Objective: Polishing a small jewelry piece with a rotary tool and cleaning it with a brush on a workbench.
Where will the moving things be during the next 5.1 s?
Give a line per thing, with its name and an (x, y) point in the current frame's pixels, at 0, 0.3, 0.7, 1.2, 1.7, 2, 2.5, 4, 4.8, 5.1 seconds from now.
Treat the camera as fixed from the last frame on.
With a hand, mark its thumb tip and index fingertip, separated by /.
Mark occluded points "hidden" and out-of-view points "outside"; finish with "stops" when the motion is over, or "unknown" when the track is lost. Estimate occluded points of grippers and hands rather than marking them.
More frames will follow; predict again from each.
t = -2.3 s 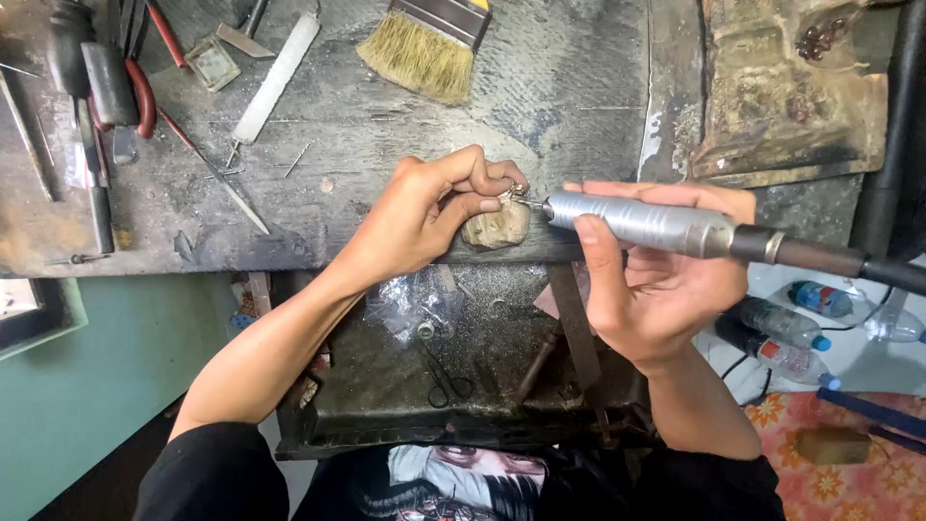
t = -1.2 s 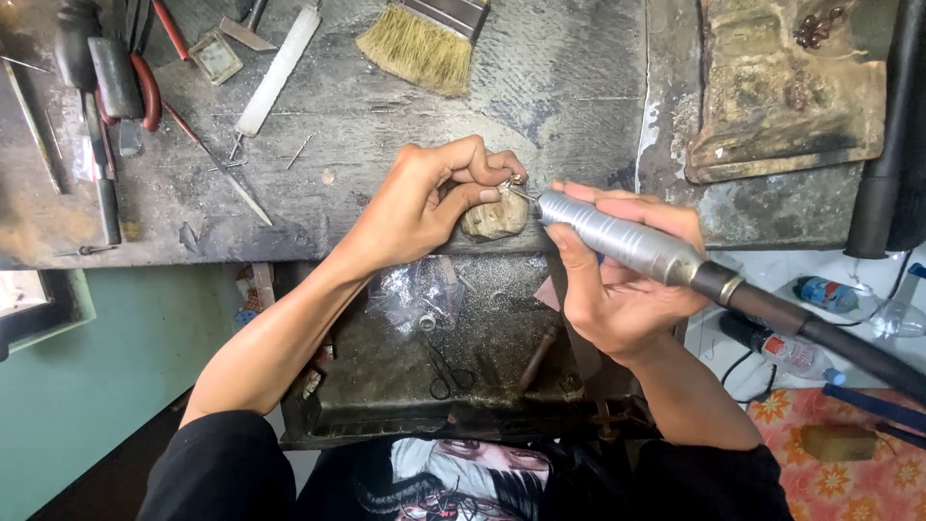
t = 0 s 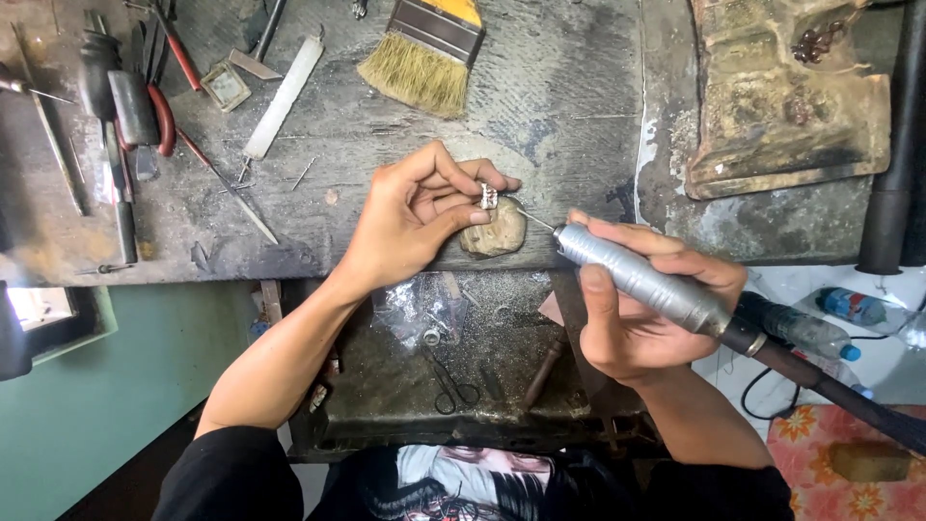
silver rotary tool handpiece: (645, 282) (642, 276) (642, 275) (644, 269) (645, 265) (642, 256) (631, 265) (611, 263) stops
small silver ring: (489, 197) (486, 197) (485, 196) (487, 190) (492, 193) (501, 199) stops
left hand: (486, 215)/(466, 198) (487, 219)/(462, 199) (488, 219)/(461, 196) (482, 209)/(470, 179) (489, 219)/(495, 169) (488, 207)/(506, 190) (496, 212)/(489, 211) (486, 209)/(483, 220) stops
right hand: (592, 266)/(662, 262) (586, 266)/(665, 263) (589, 266)/(672, 259) (599, 261)/(674, 249) (613, 258)/(676, 256) (606, 247)/(666, 248) (596, 259)/(657, 261) (549, 249)/(600, 233) (550, 242)/(595, 230) (546, 241)/(589, 228)

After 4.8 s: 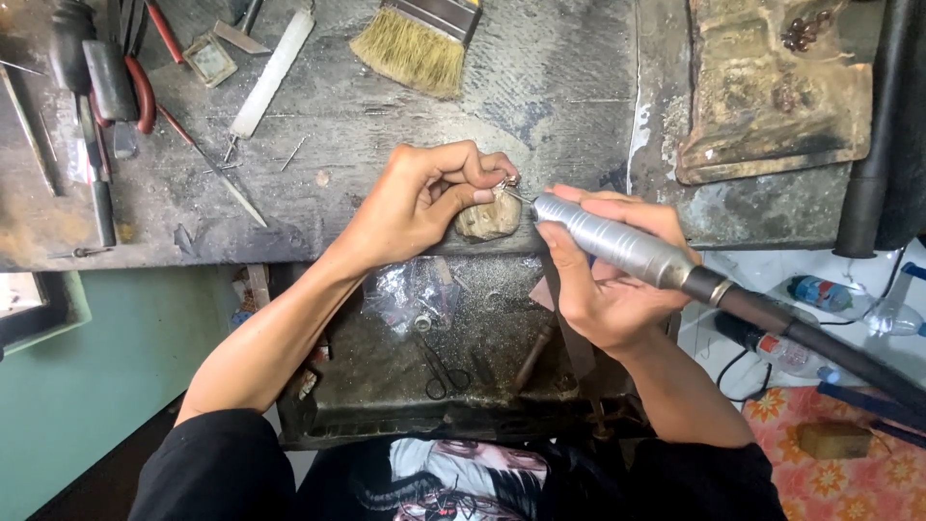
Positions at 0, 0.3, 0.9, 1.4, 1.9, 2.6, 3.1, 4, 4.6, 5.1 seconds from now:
silver rotary tool handpiece: (613, 243) (614, 243) (676, 265) (673, 256) (647, 259) (614, 245) (608, 245) (612, 240) (652, 261) (638, 240)
left hand: (487, 192)/(480, 199) (486, 190)/(481, 200) (493, 194)/(478, 198) (493, 190)/(483, 191) (495, 196)/(483, 198) (495, 192)/(477, 196) (496, 196)/(488, 199) (497, 195)/(489, 197) (494, 194)/(494, 183) (487, 193)/(501, 164)
right hand: (549, 223)/(595, 210) (546, 222)/(588, 209) (610, 243)/(682, 241) (627, 252)/(683, 234) (596, 246)/(677, 237) (566, 231)/(620, 216) (548, 226)/(591, 208) (542, 219)/(569, 202) (583, 235)/(612, 215) (582, 220)/(609, 198)

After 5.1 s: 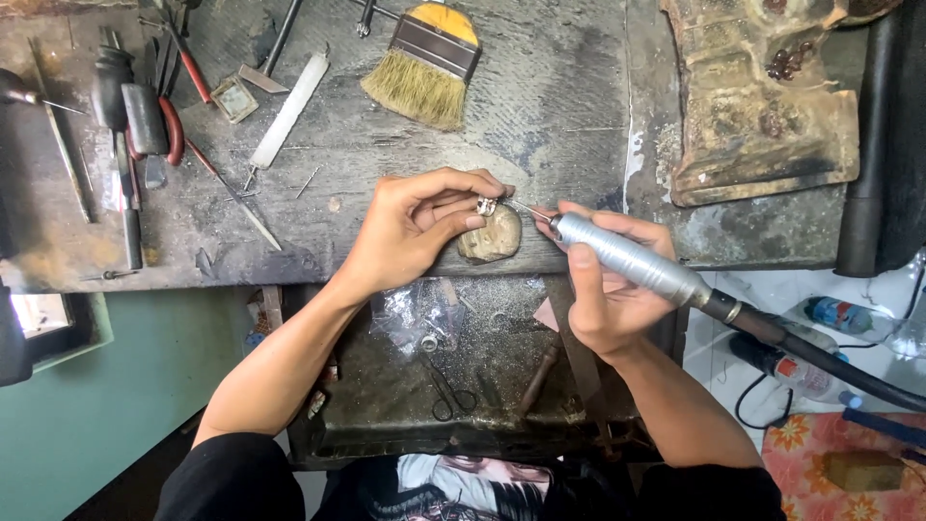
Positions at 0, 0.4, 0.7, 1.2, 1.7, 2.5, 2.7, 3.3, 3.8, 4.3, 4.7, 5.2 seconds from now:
silver rotary tool handpiece: (632, 260) (629, 235) (626, 229) (620, 231) (619, 230) (632, 209) (689, 154) (603, 72) stops
small silver ring: (486, 207) (485, 205) (483, 200) (478, 187) (476, 184) (473, 188) (472, 191) (462, 202) (444, 254) hidden hidden hidden
wide yellow bristle brush: (425, 67) (425, 67) (425, 67) (425, 67) (425, 67) (425, 67) (425, 67) (425, 67) (476, 117) (473, 337) (473, 155) (560, 252)
left hand: (485, 217)/(499, 190) (484, 219)/(492, 185) (483, 216)/(489, 182) (471, 198)/(484, 168) (466, 190)/(485, 165) (480, 208)/(466, 148) (482, 212)/(466, 149) (474, 220)/(465, 182) (441, 248)/(435, 216) (440, 330)/(435, 293) (439, 360)/(458, 360) (426, 366)/(442, 362)
right hand: (576, 242)/(602, 220) (574, 220)/(598, 196) (571, 216)/(596, 189) (565, 221)/(592, 192) (564, 222)/(588, 194) (589, 208)/(598, 177) (667, 158)/(651, 131) (427, 92)/(473, 5) (491, 164)/(529, 10) (489, 351)/(518, 343) (506, 168)/(484, 181) (619, 283)/(585, 279)

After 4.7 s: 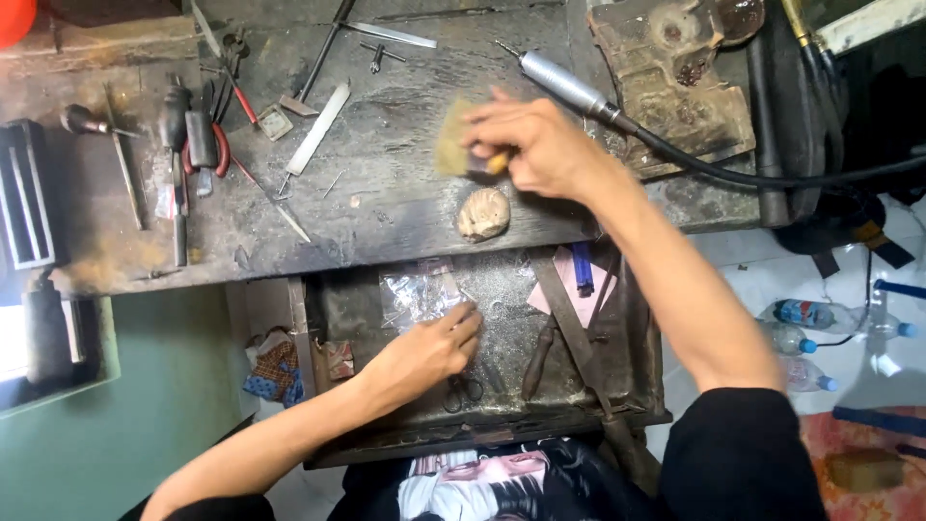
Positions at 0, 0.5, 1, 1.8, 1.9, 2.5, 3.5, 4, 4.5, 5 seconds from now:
silver rotary tool handpiece: (563, 85) (563, 85) (563, 85) (563, 85) (563, 85) (560, 79) (748, 259) (643, 221) (597, 193) (588, 215)
small silver ring: hidden hidden hidden hidden (455, 271) (455, 244) (491, 185) stops
wide yellow bristle brush: (472, 142) (545, 221) (542, 261) (546, 157) (484, 104) (472, 73) stops
left hand: (450, 338)/(468, 337) (439, 345)/(453, 341) (452, 325)/(459, 314) (458, 300)/(462, 282) (460, 280)/(458, 267) (463, 251)/(465, 236) (488, 191)/(499, 176) (487, 193)/(495, 181) (487, 190)/(487, 187) (485, 189)/(483, 190)
right hand: (498, 149)/(482, 158) (596, 240)/(569, 237) (558, 277)/(545, 277) (550, 152)/(571, 102) (494, 125)/(515, 52) (584, 114)/(593, 106) (787, 262)/(774, 231) (633, 223)/(669, 205) (570, 191)/(618, 165) (571, 208)/(629, 200)

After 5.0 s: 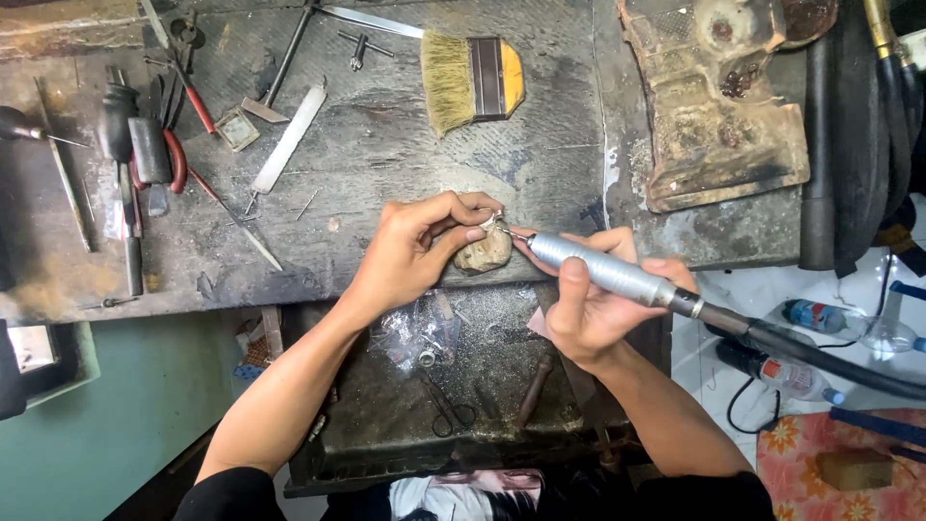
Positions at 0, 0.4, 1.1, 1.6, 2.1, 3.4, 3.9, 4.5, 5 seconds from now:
right hand: (580, 261)/(651, 258) (568, 264)/(641, 267) (570, 270)/(640, 272) (576, 269)/(645, 271) (565, 266)/(641, 269) (564, 255)/(592, 251) (553, 247)/(586, 246) (543, 249)/(573, 236) (544, 248)/(572, 240)

